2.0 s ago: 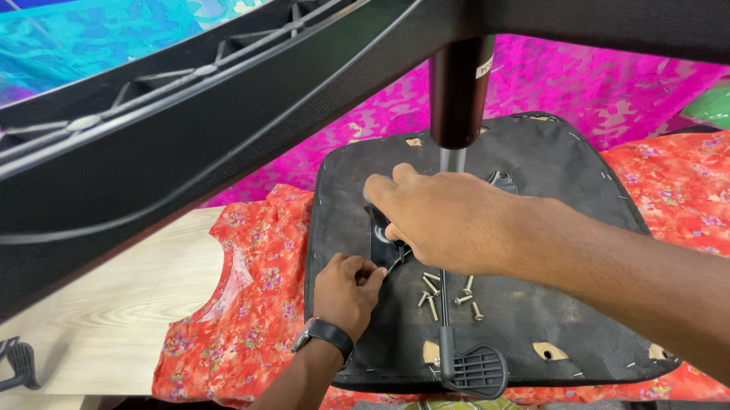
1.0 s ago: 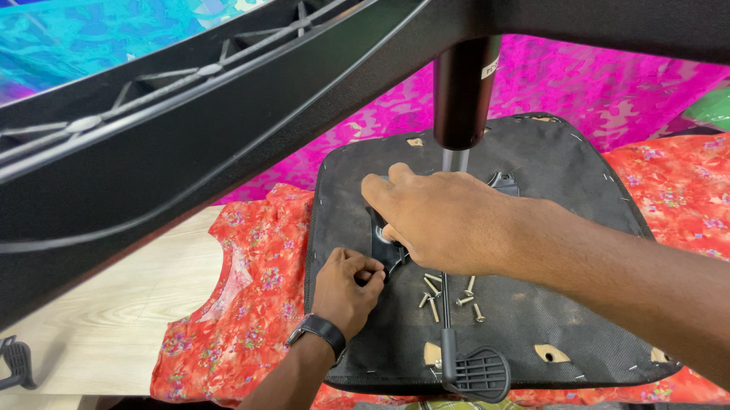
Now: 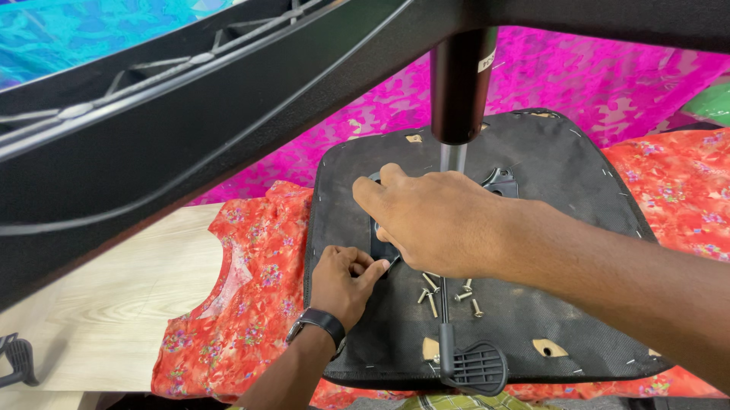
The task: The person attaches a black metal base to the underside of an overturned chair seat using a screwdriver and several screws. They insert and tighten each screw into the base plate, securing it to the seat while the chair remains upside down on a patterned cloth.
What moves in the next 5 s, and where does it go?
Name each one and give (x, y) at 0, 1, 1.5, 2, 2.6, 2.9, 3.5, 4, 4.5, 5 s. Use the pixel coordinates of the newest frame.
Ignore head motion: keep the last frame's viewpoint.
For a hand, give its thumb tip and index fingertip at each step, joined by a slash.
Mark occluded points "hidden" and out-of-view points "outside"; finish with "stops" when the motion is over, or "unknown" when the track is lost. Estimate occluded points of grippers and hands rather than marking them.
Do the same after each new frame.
black-handled screwdriver: (407, 231) hidden hidden (407, 204) (391, 218) (389, 217) (376, 239) (375, 218) (375, 223) (379, 223)
left hand: (386, 266)/(372, 274) (380, 270)/(373, 269) (383, 267)/(373, 271) (381, 270)/(368, 268) (370, 274)/(372, 266) (371, 275)/(373, 266) (390, 272)/(371, 266) (382, 261)/(380, 258) (374, 271)/(371, 252) (389, 259)/(377, 255)
right hand: (387, 238)/(385, 207) (389, 239)/(390, 204) (387, 238)/(386, 202) (404, 218)/(413, 185) (382, 232)/(401, 203) (383, 229)/(395, 201) (362, 236)/(402, 213) (388, 211)/(362, 192) (382, 206)/(381, 212) (363, 193)/(432, 209)

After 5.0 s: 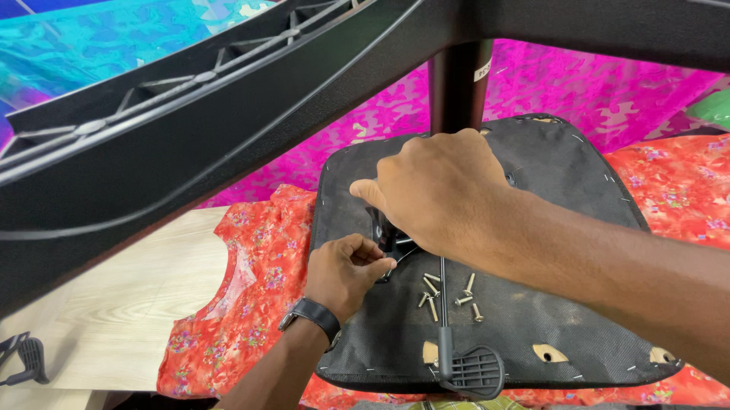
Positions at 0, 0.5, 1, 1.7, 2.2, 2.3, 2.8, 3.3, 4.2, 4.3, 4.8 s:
left hand: (391, 264)/(380, 260) (383, 261)/(381, 256) (375, 267)/(376, 251) (393, 263)/(382, 262) (384, 259)/(386, 255) (376, 260)/(381, 255) (391, 271)/(373, 261) (392, 267)/(381, 264) (394, 266)/(376, 262) (395, 265)/(375, 260) (381, 263)/(386, 257)
right hand: (364, 199)/(433, 214) (417, 206)/(407, 190) (387, 213)/(388, 202) (405, 202)/(402, 190) (409, 221)/(386, 186) (405, 225)/(396, 198) (370, 219)/(422, 211) (383, 220)/(392, 197) (366, 215)/(426, 210) (355, 207)/(428, 209) (410, 220)/(379, 199)

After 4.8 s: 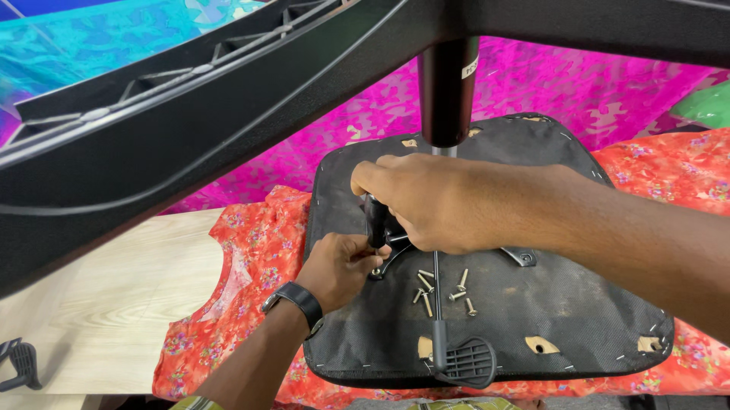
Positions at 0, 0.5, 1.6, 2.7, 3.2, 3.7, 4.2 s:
black-handled screwdriver: (376, 221) (380, 227) (377, 225) (380, 219) (374, 200) (374, 228) (364, 220)
left hand: (376, 259)/(382, 254) (392, 261)/(364, 231) (406, 248)/(375, 213) (380, 237)/(374, 202) (393, 238)/(368, 203) (392, 244)/(364, 213) (377, 245)/(367, 190)
right hand: (404, 214)/(373, 194) (392, 210)/(387, 209) (368, 210)/(389, 198) (376, 202)/(390, 191) (355, 218)/(369, 188) (383, 227)/(368, 217) (384, 231)/(352, 198)

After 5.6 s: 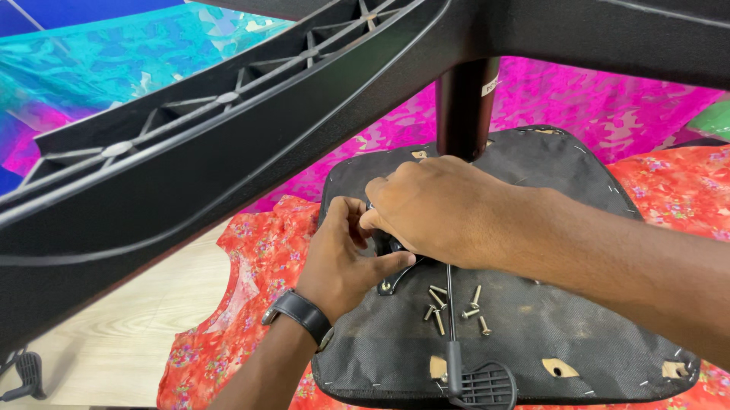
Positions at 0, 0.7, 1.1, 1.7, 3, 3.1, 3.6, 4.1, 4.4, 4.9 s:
black-handled screwdriver: (381, 240) (376, 225) (378, 246) (381, 232) (383, 242) (385, 242) (383, 232) (386, 240) (386, 242) (384, 232)
left hand: (408, 263)/(368, 219) (387, 260)/(392, 225) (410, 261)/(376, 228) (398, 262)/(390, 218) (413, 262)/(365, 218) (414, 260)/(373, 215) (393, 256)/(372, 212) (420, 260)/(373, 219) (421, 252)/(385, 216) (409, 257)/(365, 213)
right hand: (399, 242)/(377, 231) (398, 233)/(381, 207) (378, 234)/(411, 229) (406, 230)/(384, 215) (390, 224)/(381, 226) (376, 225)/(361, 222) (390, 230)/(370, 210) (400, 225)/(383, 223) (399, 238)/(371, 219) (389, 224)/(390, 205)

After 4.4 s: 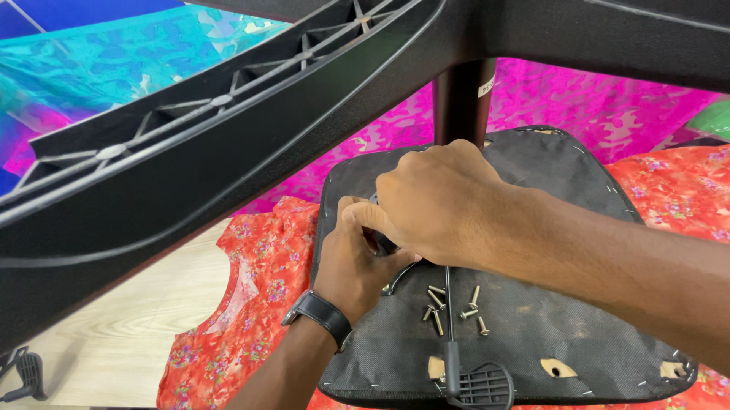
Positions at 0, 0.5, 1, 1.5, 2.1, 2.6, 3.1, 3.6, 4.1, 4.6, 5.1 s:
black-handled screwdriver: (384, 243) (383, 232) (386, 238) (380, 231) (384, 215) (383, 239) (379, 222) (384, 235) (388, 222) (385, 242) (385, 228)
left hand: (420, 252)/(384, 216) (408, 257)/(363, 213) (410, 254)/(371, 221) (406, 252)/(367, 208) (395, 242)/(366, 209) (415, 253)/(368, 219) (390, 247)/(369, 209) (413, 246)/(367, 217) (398, 249)/(374, 211) (414, 247)/(369, 215) (399, 246)/(374, 208)
right hand: (397, 238)/(370, 220) (387, 224)/(388, 205) (358, 218)/(419, 204) (384, 218)/(400, 198) (363, 235)/(372, 180) (382, 223)/(405, 208) (393, 228)/(380, 197) (393, 218)/(377, 213) (404, 233)/(387, 196) (401, 230)/(380, 230) (414, 232)/(394, 204)

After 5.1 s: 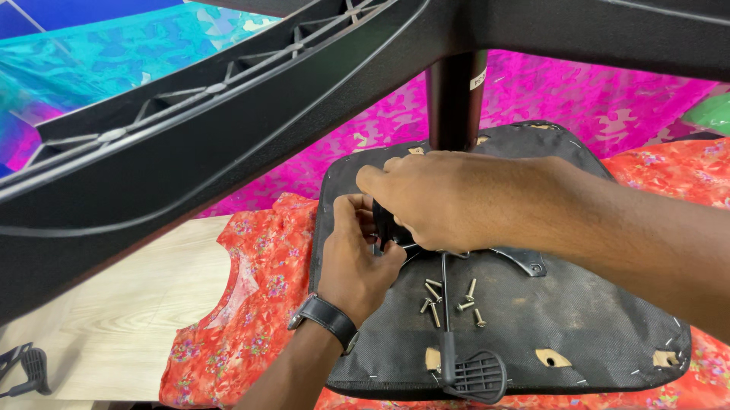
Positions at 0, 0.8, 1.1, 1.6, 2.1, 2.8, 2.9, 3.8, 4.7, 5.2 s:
black-handled screwdriver: (383, 224) (384, 225) (377, 232) (381, 242) (383, 228) (386, 233) (386, 218) (387, 226) (385, 233) (384, 223)
left hand: (398, 242)/(372, 204) (408, 237)/(370, 215) (402, 243)/(383, 220) (402, 241)/(377, 234) (397, 247)/(386, 229) (403, 246)/(377, 228) (398, 244)/(378, 225) (403, 248)/(374, 213) stops
right hand: (411, 227)/(392, 200) (382, 236)/(378, 215) (386, 242)/(378, 224) (381, 231)/(380, 231) (406, 230)/(391, 197) (379, 218)/(393, 217) (374, 225)/(390, 188) (380, 229)/(375, 197) (369, 218)/(401, 185) (392, 209)/(403, 196)

